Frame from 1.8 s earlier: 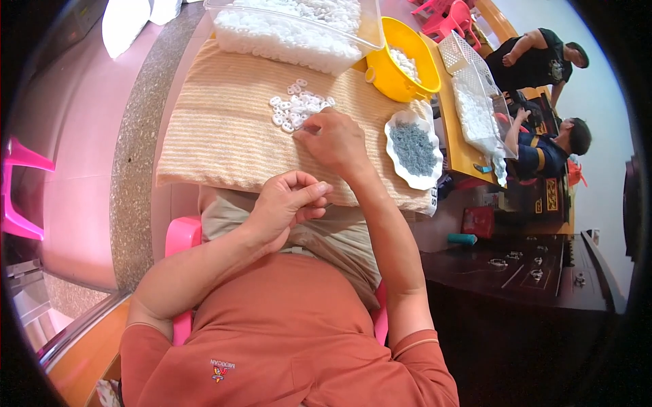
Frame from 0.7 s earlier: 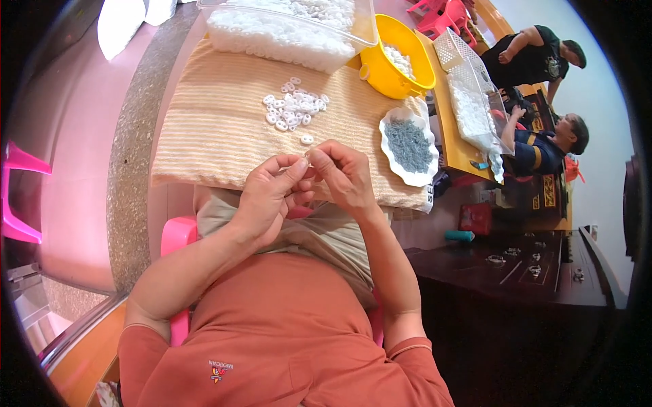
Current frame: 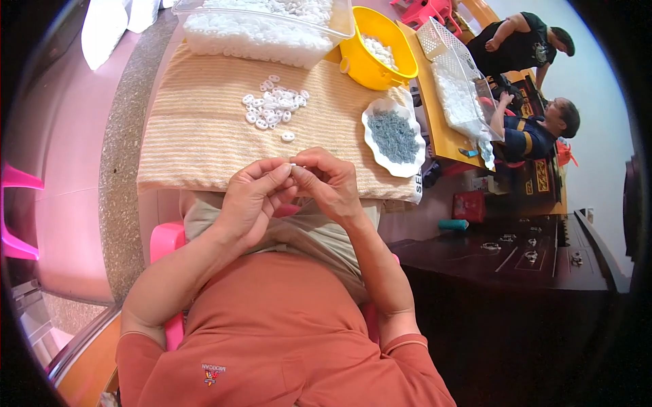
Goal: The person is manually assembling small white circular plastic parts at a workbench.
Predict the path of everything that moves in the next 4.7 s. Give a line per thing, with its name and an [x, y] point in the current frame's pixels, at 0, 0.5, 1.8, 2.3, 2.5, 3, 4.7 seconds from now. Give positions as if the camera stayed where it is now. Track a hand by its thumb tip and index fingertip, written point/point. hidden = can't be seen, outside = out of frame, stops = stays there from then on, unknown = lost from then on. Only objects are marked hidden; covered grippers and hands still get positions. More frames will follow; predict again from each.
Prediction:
small white plastic ring insert: [292, 165] [299, 171] [298, 175] [299, 182] [300, 182] [302, 186] hidden
left hand: [281, 167]/[285, 164] [287, 173]/[292, 168] [295, 179]/[296, 169] [296, 184]/[294, 176] stops
right hand: [297, 171]/[292, 164] [302, 178]/[296, 169] [376, 147]/[373, 139] [348, 167]/[346, 157] [340, 164]/[340, 160] [341, 162]/[343, 162] [317, 184]/[312, 181]

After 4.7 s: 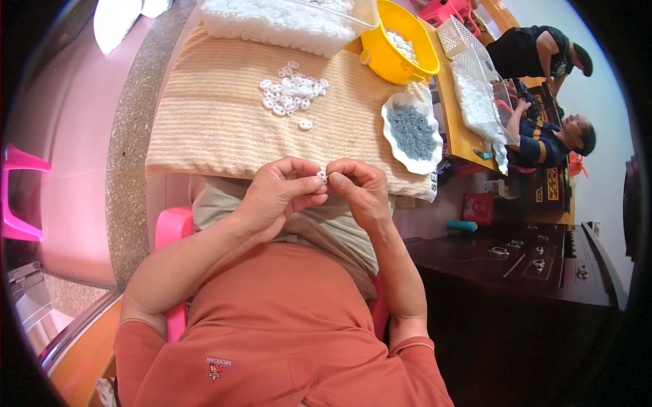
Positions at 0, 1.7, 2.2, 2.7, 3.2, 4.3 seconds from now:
right hand: [334, 175]/[329, 172] [335, 176]/[330, 173] [330, 178]/[326, 176] [328, 177]/[323, 177] [331, 175]/[325, 173] [311, 126]/[312, 123]

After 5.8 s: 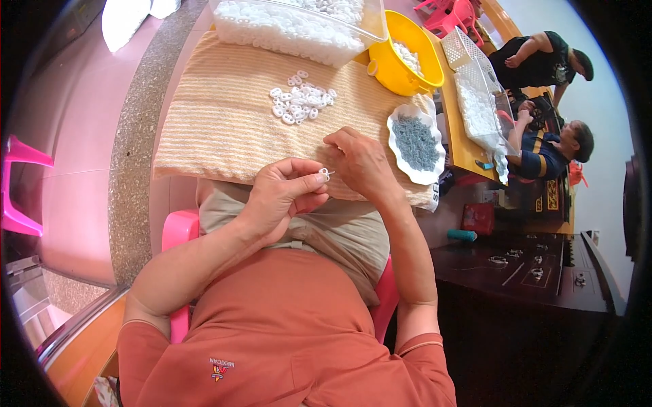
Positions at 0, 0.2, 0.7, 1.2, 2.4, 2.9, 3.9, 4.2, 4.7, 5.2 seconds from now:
right hand: [336, 150]/[330, 143] [333, 149]/[329, 146] [335, 158]/[332, 148] [331, 172]/[331, 160] [340, 180]/[332, 162] stops

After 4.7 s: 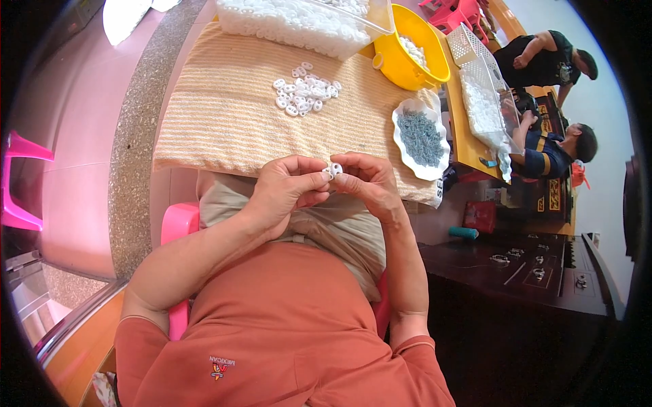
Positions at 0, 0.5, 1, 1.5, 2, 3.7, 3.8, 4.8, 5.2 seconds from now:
right hand: [339, 177]/[331, 159] [342, 177]/[335, 158] [341, 177]/[334, 159] [338, 180]/[332, 163] [336, 181]/[330, 164] [335, 177]/[332, 173] [336, 176]/[332, 173] [344, 169]/[340, 159] [345, 165]/[341, 156]

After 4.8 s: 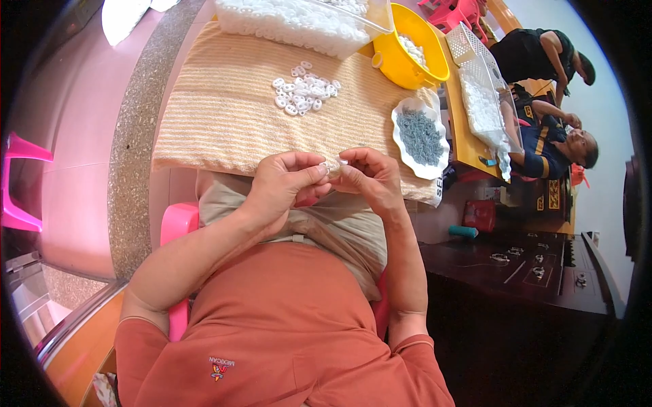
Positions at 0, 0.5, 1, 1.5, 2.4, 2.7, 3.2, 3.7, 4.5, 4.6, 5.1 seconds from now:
white oval plastic shell with holes: [343, 162] [341, 162] [337, 164] [336, 165] [335, 167] [335, 168] [334, 168] [332, 171] stops

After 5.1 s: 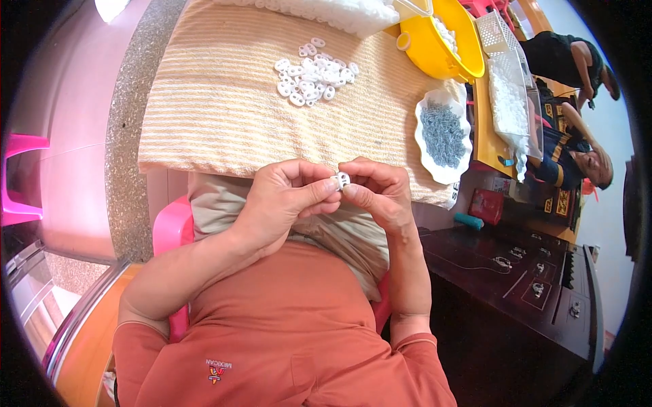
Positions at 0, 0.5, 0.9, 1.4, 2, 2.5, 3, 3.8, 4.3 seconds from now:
small white plastic ring insert: [337, 181] [339, 185] [339, 184] [337, 180] [338, 184] [344, 185] [346, 194] [349, 189] hidden
white oval plastic shell with holes: [343, 180] [343, 184] [343, 183] [340, 179] [341, 184] [347, 184] [349, 195] [350, 189] hidden
left hand: [330, 181]/[333, 176] [331, 184]/[332, 180] [330, 183]/[331, 180] [326, 178]/[328, 176] [326, 182]/[328, 179] [336, 183]/[336, 177] [341, 194]/[334, 191] [339, 188]/[335, 187] [337, 181]/[335, 182]

